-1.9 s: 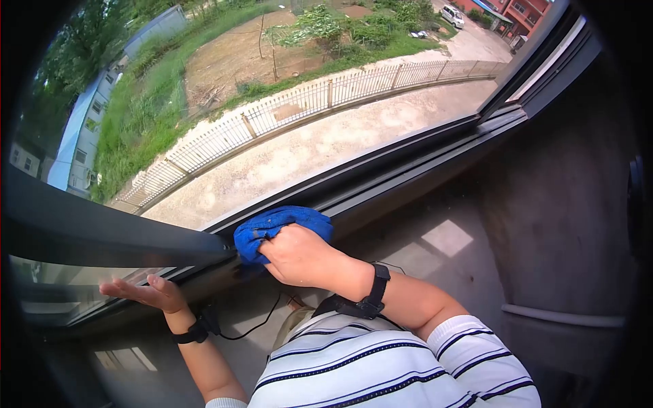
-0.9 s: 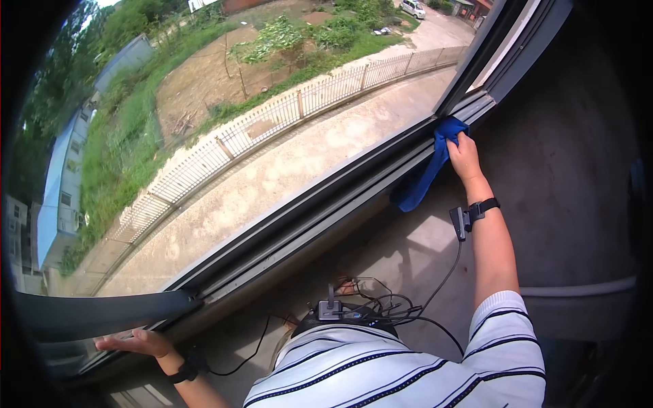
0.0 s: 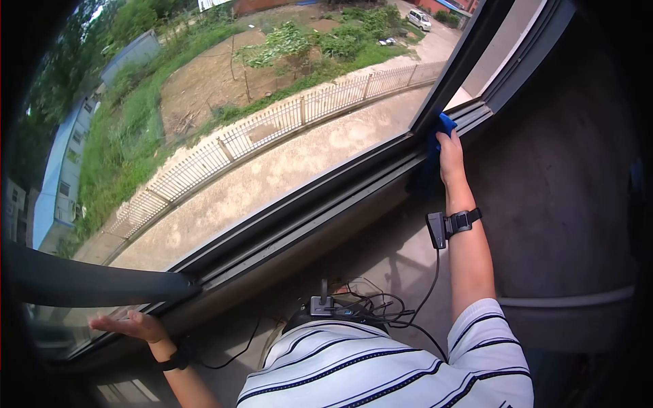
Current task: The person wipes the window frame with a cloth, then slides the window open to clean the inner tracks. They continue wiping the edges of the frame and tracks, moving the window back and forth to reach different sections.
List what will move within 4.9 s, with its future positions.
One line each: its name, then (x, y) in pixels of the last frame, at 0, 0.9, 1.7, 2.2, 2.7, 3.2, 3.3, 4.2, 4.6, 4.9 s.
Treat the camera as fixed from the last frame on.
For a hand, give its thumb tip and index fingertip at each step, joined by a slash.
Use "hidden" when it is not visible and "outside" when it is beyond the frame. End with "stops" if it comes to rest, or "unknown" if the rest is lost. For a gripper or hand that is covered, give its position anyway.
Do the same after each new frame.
blue cleaning cloth: (437, 143) (337, 196) (247, 237) (205, 260) (235, 257) (364, 190) (393, 181) (447, 309) (404, 373) (336, 378)
dark-framed sliding window pane: (235, 122) (177, 150) (88, 192) (58, 271) (47, 242) stops
right hand: (438, 131)/(434, 122) (328, 195)/(330, 169) (241, 257)/(236, 242) (203, 278)/(196, 264) (244, 281)/(242, 272) (377, 190)/(366, 171) (404, 167)/(398, 150) (482, 301)/(485, 286) (425, 372)/(428, 357) (362, 406)/(359, 389)

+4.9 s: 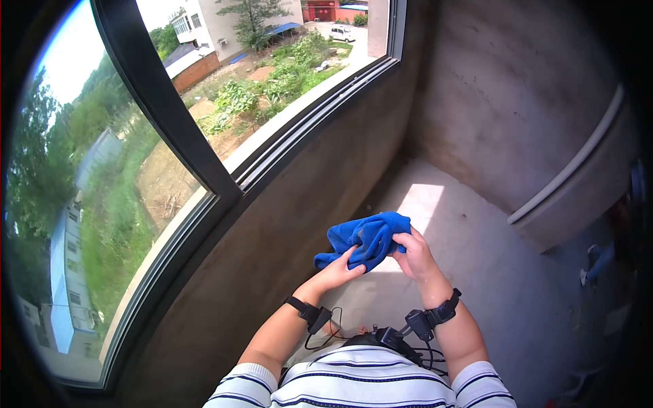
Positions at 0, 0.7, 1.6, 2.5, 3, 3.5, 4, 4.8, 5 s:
blue cleaning cloth: (367, 238) (356, 264) (323, 191) (327, 122) (270, 159) (289, 145) stops
left hand: (365, 267)/(360, 247) (331, 260)/(332, 256) (287, 203)/(294, 190) (198, 209)/(192, 206) (205, 223)/(200, 215) (238, 216)/(234, 221) (252, 209)/(244, 217) (261, 195)/(250, 206) (259, 200)/(249, 205)
right hand: (396, 234)/(384, 219) (366, 245)/(362, 232) (365, 164)/(359, 164) (330, 102)/(324, 103) (275, 164)/(267, 158) (294, 137)/(286, 133) (297, 141)/(288, 137) stops

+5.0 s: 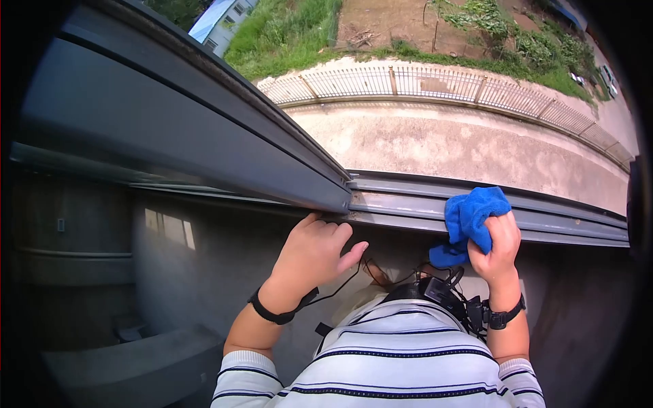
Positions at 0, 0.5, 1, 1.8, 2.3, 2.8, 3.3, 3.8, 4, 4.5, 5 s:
blue cleaning cloth: (468, 221) (471, 218) (471, 220) (469, 222) (476, 252) (369, 270) (364, 267) (351, 257) (351, 262) (348, 253) (418, 232)
left hand: (358, 245)/(341, 242) (334, 229)/(327, 218) (352, 239)/(346, 221) (401, 259)/(397, 256) (277, 201)/(274, 197) (286, 201)/(285, 198) (287, 200)/(286, 199) unknown
right hand: (480, 236)/(478, 220) (475, 230)/(476, 220) (479, 234)/(477, 219) (477, 233)/(477, 215) (514, 249)/(519, 231) (391, 265)/(383, 228) (363, 238)/(353, 213) (364, 243)/(356, 216) (359, 241)/(351, 215) (360, 241)/(369, 221) (366, 204)/(358, 173)

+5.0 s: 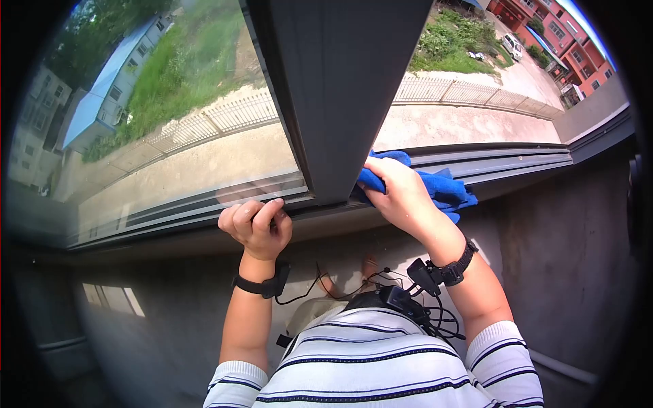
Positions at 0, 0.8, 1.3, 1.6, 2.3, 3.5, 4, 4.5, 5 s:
blue cleaning cloth: (433, 188) (447, 173) (413, 180) (481, 169) (384, 181) (514, 156) (499, 147) stops
right hand: (372, 182)/(362, 151) (449, 174)/(445, 157) (415, 192)/(410, 178) (492, 166)/(489, 155) (390, 194)/(372, 179) (524, 128)/(521, 110) (457, 161)/(451, 147) (405, 181)/(394, 173) (456, 122)/(450, 90)

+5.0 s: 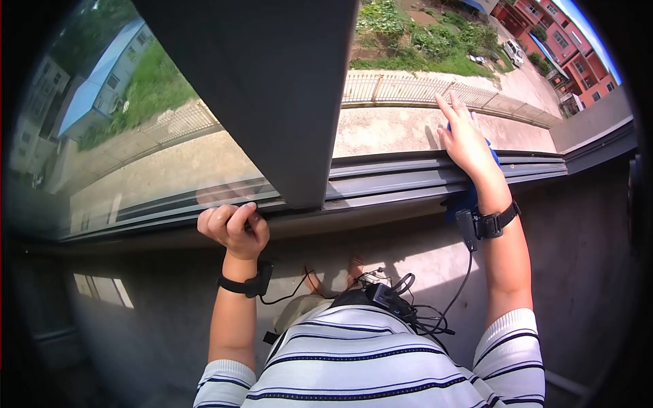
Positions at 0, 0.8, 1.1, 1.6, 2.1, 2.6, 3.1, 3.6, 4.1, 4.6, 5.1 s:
blue cleaning cloth: (490, 159) (353, 174) (350, 174) (417, 199) (366, 285) (470, 201) (454, 168) (456, 169) (455, 167) (460, 172) (469, 178)
left hand: (249, 211)/(251, 204) (250, 210)/(254, 203) (252, 210)/(254, 203) (268, 234)/(270, 223) (352, 260)/(350, 254) (380, 251)/(370, 241) (306, 240)/(275, 237) (259, 243)/(250, 244) (286, 237)/(267, 228) (278, 234)/(263, 222) (277, 239)/(267, 221)
right hand: (446, 127)/(441, 94) (349, 221)/(334, 198) (364, 220)/(348, 204) (454, 209)/(434, 173) (390, 283)/(363, 259) (459, 198)/(459, 178) (474, 155)/(463, 153) (476, 156)/(465, 156) (468, 150)/(457, 146) (456, 148)/(447, 142) (455, 146)/(446, 141)

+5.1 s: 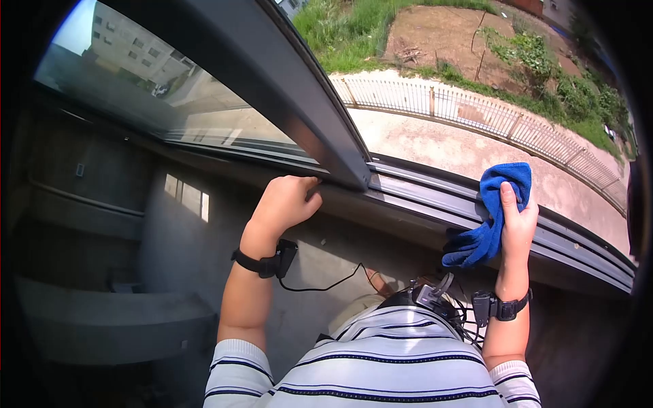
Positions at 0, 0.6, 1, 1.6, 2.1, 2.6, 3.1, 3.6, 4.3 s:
blue cleaning cloth: (492, 214) (490, 216) (491, 219) (491, 220) (483, 226) (431, 218) (536, 257) (543, 275) (443, 210)
left hand: (317, 196)/(319, 181) (304, 191)/(306, 182) (327, 198)/(336, 186) (380, 213)/(381, 184) (387, 266)/(392, 245) (353, 274)/(359, 263) (355, 276)/(363, 266) (369, 277)/(379, 270) (368, 252)/(374, 239)
right hand: (503, 183)/(501, 177) (502, 184)/(501, 176) (501, 186)/(499, 177) (500, 188)/(498, 179) (488, 193)/(487, 177) (413, 187)/(396, 180) (559, 247)/(548, 230) (564, 219)/(568, 196) (442, 198)/(439, 187)

